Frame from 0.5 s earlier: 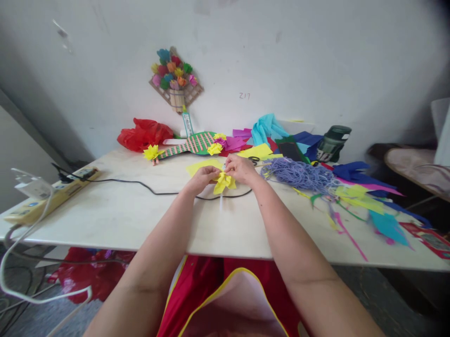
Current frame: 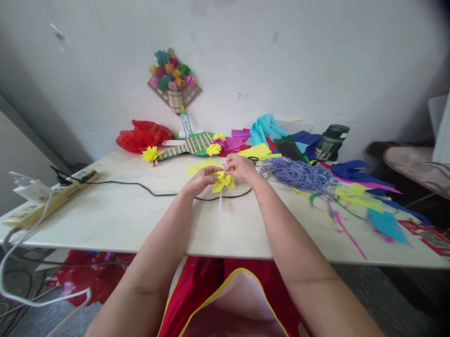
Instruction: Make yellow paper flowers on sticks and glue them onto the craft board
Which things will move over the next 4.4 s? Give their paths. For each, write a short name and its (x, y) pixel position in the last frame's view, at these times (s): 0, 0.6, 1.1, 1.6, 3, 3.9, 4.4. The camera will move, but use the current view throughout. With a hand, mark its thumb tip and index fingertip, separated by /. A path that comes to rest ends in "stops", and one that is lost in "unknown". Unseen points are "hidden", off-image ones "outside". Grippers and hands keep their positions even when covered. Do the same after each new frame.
yellow paper flower: (223, 181) (224, 181) (225, 181) (225, 178) (221, 175) (220, 177) (217, 173)
thin wooden stick: hidden hidden hidden (227, 167) (234, 167) (234, 168) (235, 162)
left hand: (219, 181)/(222, 171) (219, 176)/(223, 173) (222, 174)/(224, 172) (221, 173)/(222, 172) (217, 171)/(218, 169) (217, 173)/(218, 170) (214, 169)/(214, 167)
right hand: (227, 172)/(225, 173) (227, 172)/(225, 173) (227, 171)/(225, 172) (228, 169)/(224, 168) (236, 165)/(236, 168) (238, 167)/(237, 169) (241, 161)/(241, 163)

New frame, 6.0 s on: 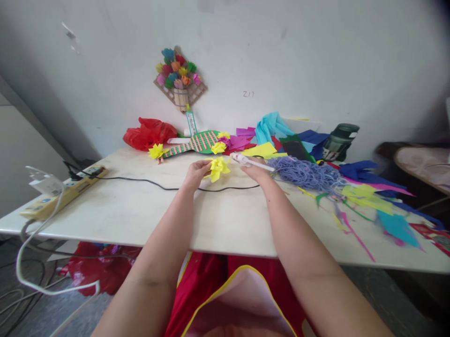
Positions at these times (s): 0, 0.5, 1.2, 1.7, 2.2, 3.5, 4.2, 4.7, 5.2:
yellow paper flower: (218, 168) (216, 168) (216, 169) (217, 170) (217, 170) (215, 169) (215, 168) (228, 168) (234, 160)
white hot glue gun: (243, 161) (244, 153) (237, 159) (235, 159) (236, 159) (244, 152) (237, 171) (237, 174) (235, 174)
left hand: (215, 164)/(214, 163) (213, 162)/(212, 161) (214, 163)/(212, 161) (215, 163)/(213, 162) (215, 163)/(213, 162) (213, 163)/(211, 162) (211, 162)/(209, 162) (225, 163)/(224, 162) (229, 155)/(231, 155)
right hand: (242, 167)/(243, 164) (239, 163)/(240, 162) (233, 169)/(233, 162) (233, 169)/(233, 161) (234, 169)/(234, 161) (237, 161)/(239, 156) (238, 176)/(237, 171) (240, 178)/(238, 170) (253, 160)/(249, 157)

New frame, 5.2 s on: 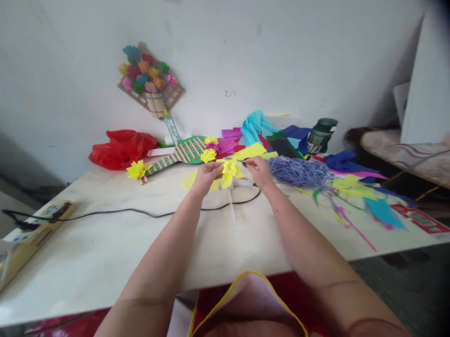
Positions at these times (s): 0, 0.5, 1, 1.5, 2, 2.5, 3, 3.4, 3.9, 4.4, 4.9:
yellow paper flower: (231, 171) (230, 178) (228, 183) (231, 185) (228, 183) (228, 183) (226, 183) stops
left hand: (226, 167)/(226, 165) (226, 174)/(226, 172) (225, 177)/(225, 174) (228, 179)/(227, 177) (225, 179)/(223, 176) stops
right hand: (249, 166)/(244, 163) (238, 171)/(237, 171) (238, 171)/(238, 170) (235, 174)/(235, 174) (242, 171)/(242, 172) (237, 173)/(236, 174) (232, 176)/(230, 176) (228, 176)/(228, 177) stops

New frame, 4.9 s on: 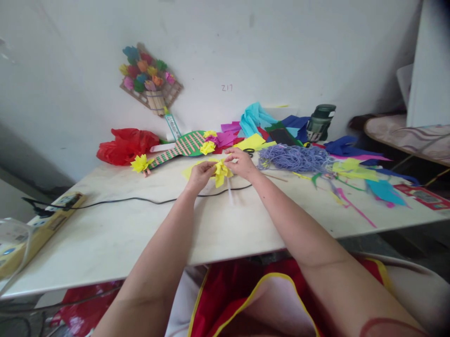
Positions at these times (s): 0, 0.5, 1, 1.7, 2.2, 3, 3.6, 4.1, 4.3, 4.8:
left hand: (220, 167)/(219, 165) (221, 167)/(220, 166) (219, 166)/(218, 165) (218, 166)/(217, 166) (216, 164)/(217, 166) (213, 164)/(213, 164) (213, 165)/(212, 163) (214, 167)/(214, 164) (214, 168)/(215, 164) (208, 165)/(210, 161)

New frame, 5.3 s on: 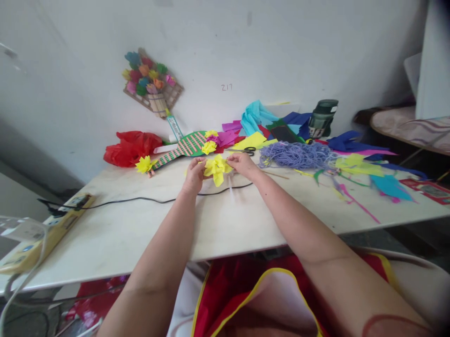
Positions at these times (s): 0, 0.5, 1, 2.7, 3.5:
yellow paper flower: (217, 168) (218, 180) (217, 171) stops
thin wooden stick: (276, 175) (276, 175) (276, 175) (264, 166) (236, 163)
left hand: (208, 162)/(204, 161) (216, 169)/(213, 174) (212, 163)/(209, 169) (205, 163)/(206, 167) (207, 164)/(206, 168)
right hand: (226, 162)/(225, 163) (223, 169)/(220, 170) (223, 161)/(224, 164) (253, 169)/(257, 161) (241, 160)/(242, 162)

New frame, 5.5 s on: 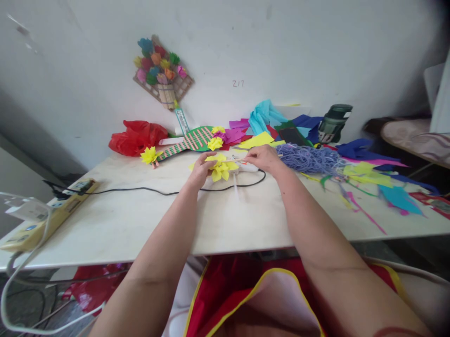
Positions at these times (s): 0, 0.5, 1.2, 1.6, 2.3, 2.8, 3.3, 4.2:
right hand: (245, 158)/(246, 161) (245, 158)/(246, 160) (244, 160)/(246, 163) (244, 162)/(246, 164) (244, 161)/(247, 164) (243, 160)/(247, 163) (242, 160)/(246, 162) (234, 164)/(224, 160)

